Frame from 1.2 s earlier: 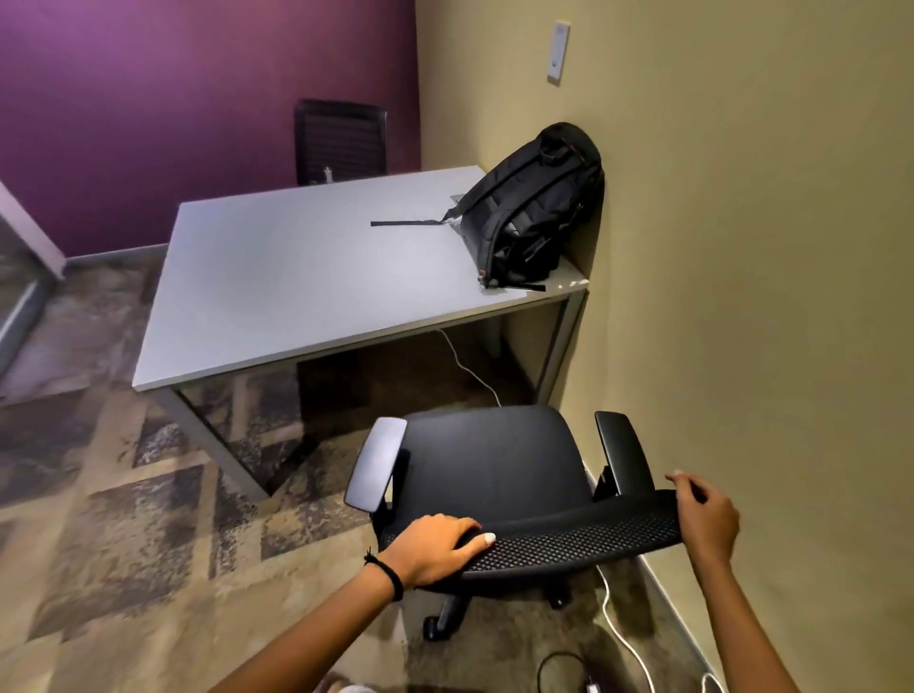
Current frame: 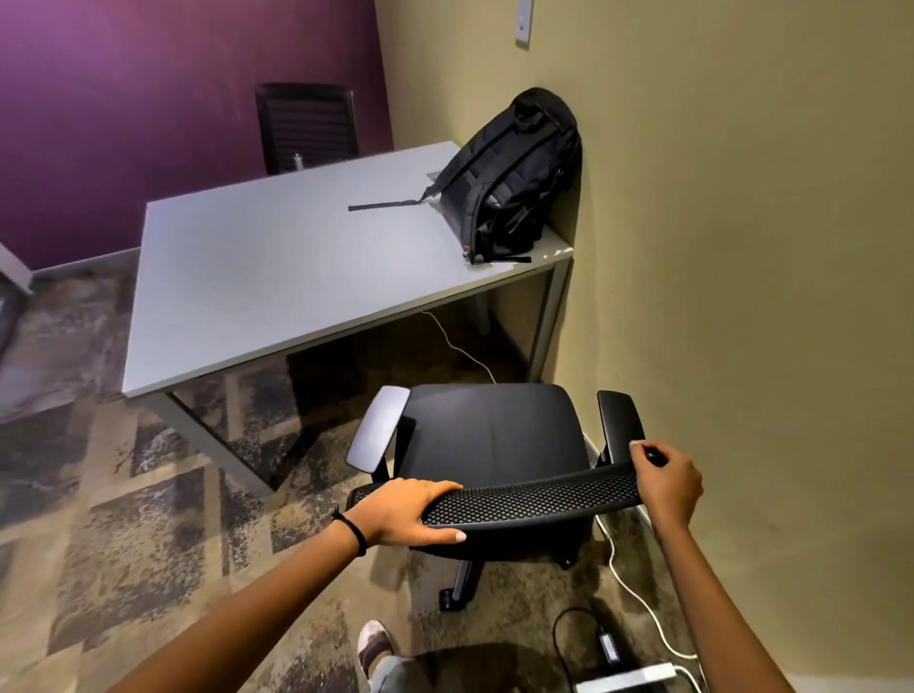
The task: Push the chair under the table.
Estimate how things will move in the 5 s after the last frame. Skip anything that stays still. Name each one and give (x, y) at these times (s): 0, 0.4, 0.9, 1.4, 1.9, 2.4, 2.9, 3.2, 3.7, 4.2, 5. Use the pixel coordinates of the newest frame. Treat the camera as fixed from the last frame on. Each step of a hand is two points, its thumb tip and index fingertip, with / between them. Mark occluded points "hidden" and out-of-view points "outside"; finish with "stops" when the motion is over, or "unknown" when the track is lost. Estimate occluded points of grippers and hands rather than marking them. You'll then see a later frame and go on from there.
black mesh-back office chair: (500, 483) (493, 484) (476, 469) (463, 454) (448, 433) (427, 408) (403, 377) (395, 361) (378, 341) (376, 320) (374, 306)
left hand: (467, 533)/(465, 480) (459, 536)/(457, 483) (448, 518)/(441, 466) (422, 476)/(409, 455) (394, 440)/(387, 441) (371, 414)/(374, 418) (354, 385)/(357, 381) (348, 362)/(351, 362) (334, 332)/(338, 333) (329, 311)/(332, 312) (324, 291)/(323, 297)
right hand: (636, 443)/(635, 446) (621, 436)/(619, 439) (600, 411)/(600, 415) (536, 403)/(538, 419) (502, 398)/(503, 405) (477, 380)/(477, 383) (454, 345)/(454, 350) (443, 328)/(445, 334) (424, 304)/(427, 309) (414, 286)/(418, 292) (404, 273)/(410, 279)

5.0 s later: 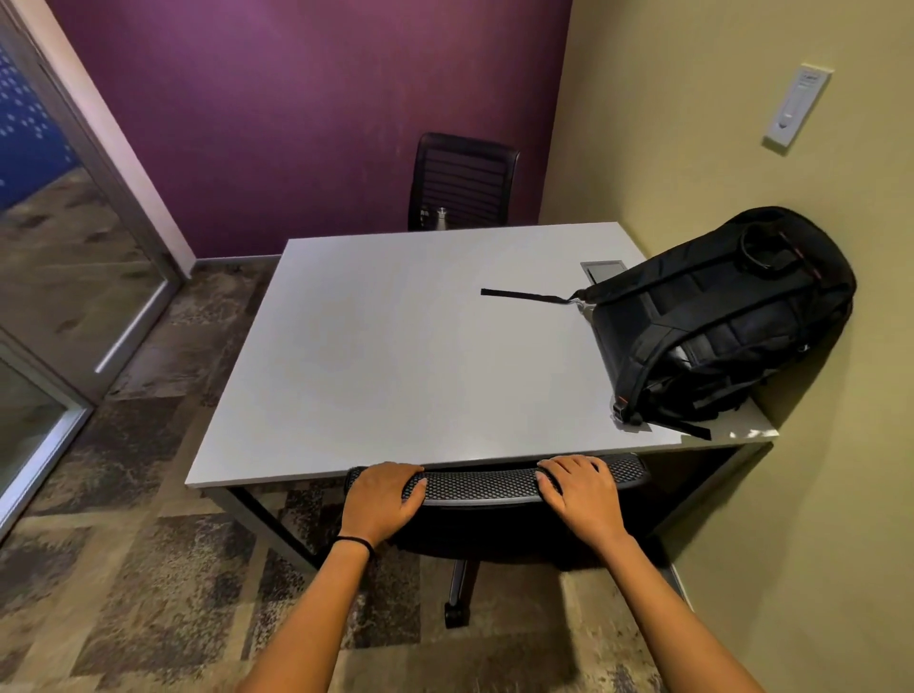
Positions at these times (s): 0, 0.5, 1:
black mesh-back office chair: (486, 512) (498, 505) (503, 504)
left hand: (425, 479)/(422, 471) (437, 473)/(432, 466) (461, 466)/(446, 471)
right hand: (541, 473)/(545, 471) (550, 464)/(551, 462) (544, 455)/(545, 461)

